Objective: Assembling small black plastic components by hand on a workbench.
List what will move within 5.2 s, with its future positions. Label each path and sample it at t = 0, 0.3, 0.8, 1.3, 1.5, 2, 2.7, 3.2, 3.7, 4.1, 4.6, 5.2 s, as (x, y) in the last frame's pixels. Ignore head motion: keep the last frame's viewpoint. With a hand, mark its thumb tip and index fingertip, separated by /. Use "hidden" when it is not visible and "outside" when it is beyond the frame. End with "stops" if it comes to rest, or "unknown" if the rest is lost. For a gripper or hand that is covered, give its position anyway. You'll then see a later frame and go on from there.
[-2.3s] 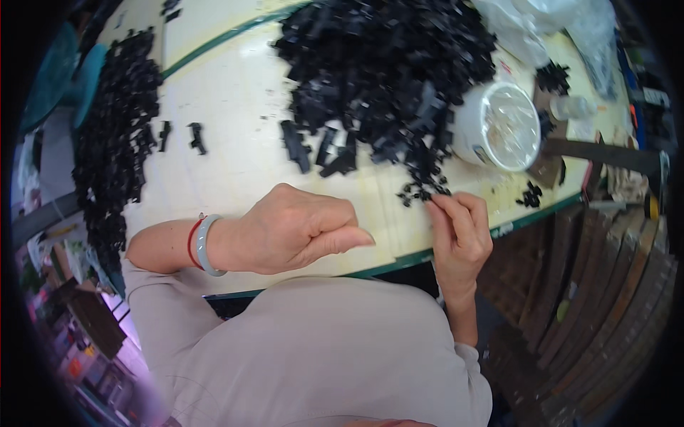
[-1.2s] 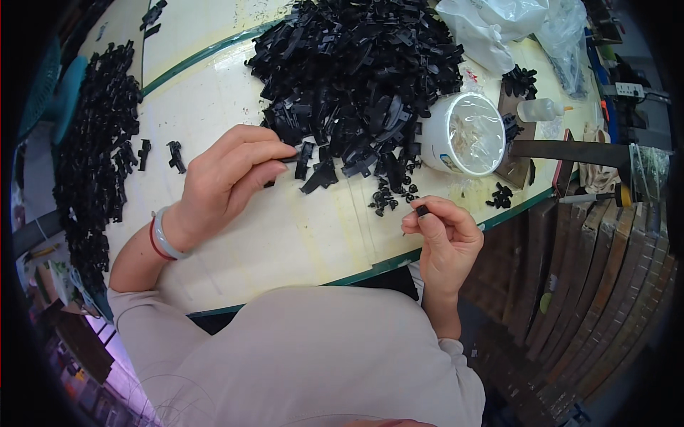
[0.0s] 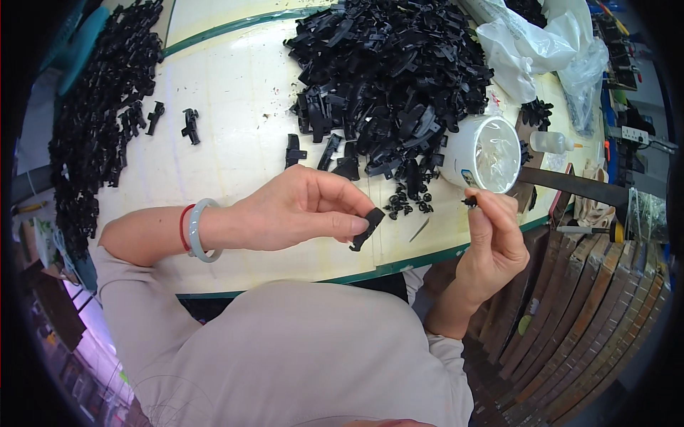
long black plastic piece: (191, 126) (191, 126) (191, 126) (191, 126) (191, 126) (191, 126) (180, 108) stops
long black plastic piece: (367, 228) (361, 226) (361, 231) (366, 215) (365, 215) (356, 220) (205, 127) stops
long black plastic piece: (294, 153) (294, 153) (294, 153) (294, 153) (294, 153) (294, 153) (294, 153) (282, 166) (300, 171) (285, 186) (311, 196) (343, 224)
small black plastic pin: (470, 201) (506, 169) (495, 164) (404, 206) (390, 207) (369, 209) hidden hidden hidden hidden hidden hidden
small black plastic pin: hidden hidden hidden hidden hidden hidden hidden (412, 223) (432, 226) (437, 225) (495, 163) (386, 223)
left hand: (356, 230)/(370, 216) (354, 225)/(367, 219) (353, 234)/(368, 218) (358, 213)/(372, 203) (356, 213)/(369, 202) (351, 219)/(360, 210) (190, 136)/(190, 107) (261, 166)/(263, 157) (293, 183)/(293, 152) (285, 201)/(291, 177) (310, 216)/(341, 200) (337, 226)/(352, 202)
right hand: (464, 207)/(475, 195) (505, 179)/(514, 168) (498, 173)/(504, 161) (406, 215)/(408, 200) (392, 216)/(395, 199) (373, 219)/(375, 205) (403, 222)/(409, 212) (405, 230)/(414, 224) (428, 235)/(435, 222) (432, 233)/(440, 223) (496, 173)/(505, 161) (382, 231)/(392, 217)

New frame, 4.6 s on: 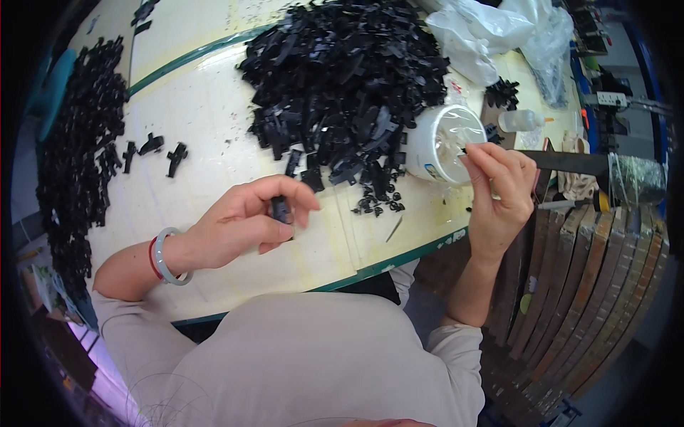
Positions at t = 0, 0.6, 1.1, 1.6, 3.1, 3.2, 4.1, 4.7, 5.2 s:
long black plastic piece: (281, 211) (315, 234) (313, 234) (305, 237) (172, 157) stops
long black plastic piece: hidden hidden hidden hidden (338, 242) (320, 240) (307, 238) (320, 238) (326, 219)
small black plastic pin: (464, 152) (358, 227) (335, 221) (330, 222) hidden hidden hidden hidden hidden
small black plastic pin: hidden hidden hidden hidden hidden hidden (461, 161) (459, 168) (349, 213)
left hand: (284, 230)/(312, 211) (311, 236)/(324, 211) (313, 234)/(327, 213) (312, 233)/(325, 214) (310, 241)/(314, 234) (316, 242)/(319, 234) (308, 250)/(323, 232) (313, 239)/(331, 219) (315, 221)/(328, 205)
right hand: (467, 162)/(473, 148) (356, 236)/(361, 221) (332, 233)/(339, 219) (326, 236)/(331, 224) (383, 226)/(373, 209) (380, 224)/(371, 207) (465, 178)/(473, 167) (457, 179)/(467, 165) (351, 219)/(354, 206)

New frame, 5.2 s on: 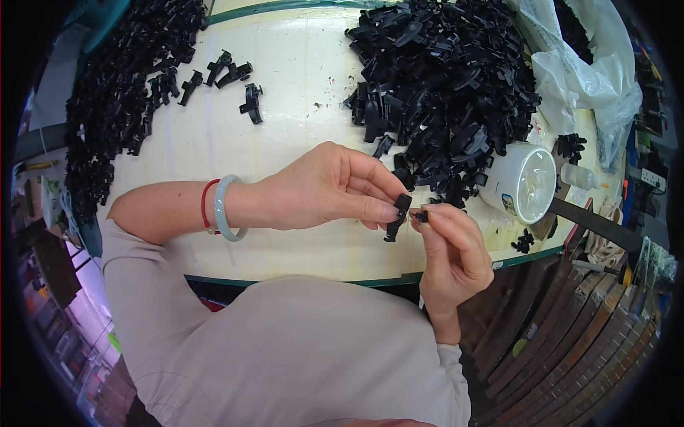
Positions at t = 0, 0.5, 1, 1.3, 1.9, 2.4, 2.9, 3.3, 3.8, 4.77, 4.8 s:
long black plastic piece: (398, 217) (398, 218) (392, 223) (375, 234) (250, 120) stops
long black plastic piece: (383, 147) (383, 147) (383, 147) (383, 147) (383, 147) (383, 147) (386, 168) (403, 198) (391, 239) (393, 227) (394, 227)
small black plastic pin: (421, 217) (414, 211) (401, 217) (380, 230) hidden hidden hidden hidden hidden hidden hidden
small black plastic pin: hidden hidden hidden hidden hidden (459, 238) (477, 239) (513, 236) (531, 189) (535, 198) (536, 196)
left hand: (387, 215)/(401, 203) (389, 216)/(403, 203) (382, 221)/(393, 210) (367, 233)/(377, 222) (234, 122)/(242, 99) (364, 177)/(365, 148) (378, 169)/(378, 160) (394, 187)/(409, 188) (385, 231)/(392, 229) (391, 224)/(409, 215) (388, 223)/(406, 215)
right hand: (418, 223)/(430, 212) (412, 220)/(422, 209) (400, 224)/(410, 213) (386, 239)/(394, 229) (439, 234)/(448, 226) (457, 245)/(461, 238) (473, 246)/(482, 237) (504, 238)/(519, 234) (530, 201)/(541, 192) (530, 211)/(543, 207) (533, 207)/(544, 201)

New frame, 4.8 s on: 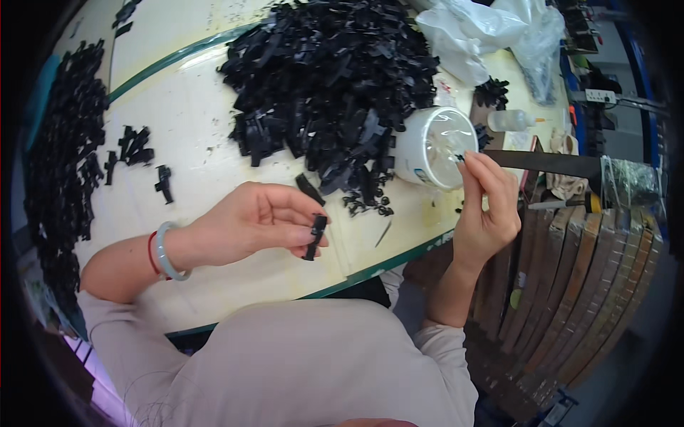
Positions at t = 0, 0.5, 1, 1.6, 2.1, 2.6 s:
long black plastic piece: (315, 237) (317, 238) (327, 220) (328, 220) (314, 236) (170, 150)
small black plastic pin: (460, 158) (452, 161) (358, 211) (334, 208) hidden hidden
left hand: (308, 235)/(325, 221) (311, 235)/(326, 225) (316, 221)/(334, 208) (317, 220)/(334, 209) (306, 241)/(318, 226) (157, 161)/(156, 143)
right hand: (460, 169)/(469, 161) (455, 174)/(463, 162) (357, 217)/(365, 205) (345, 218)/(339, 205) (336, 238)/(343, 222) (377, 216)/(384, 201)

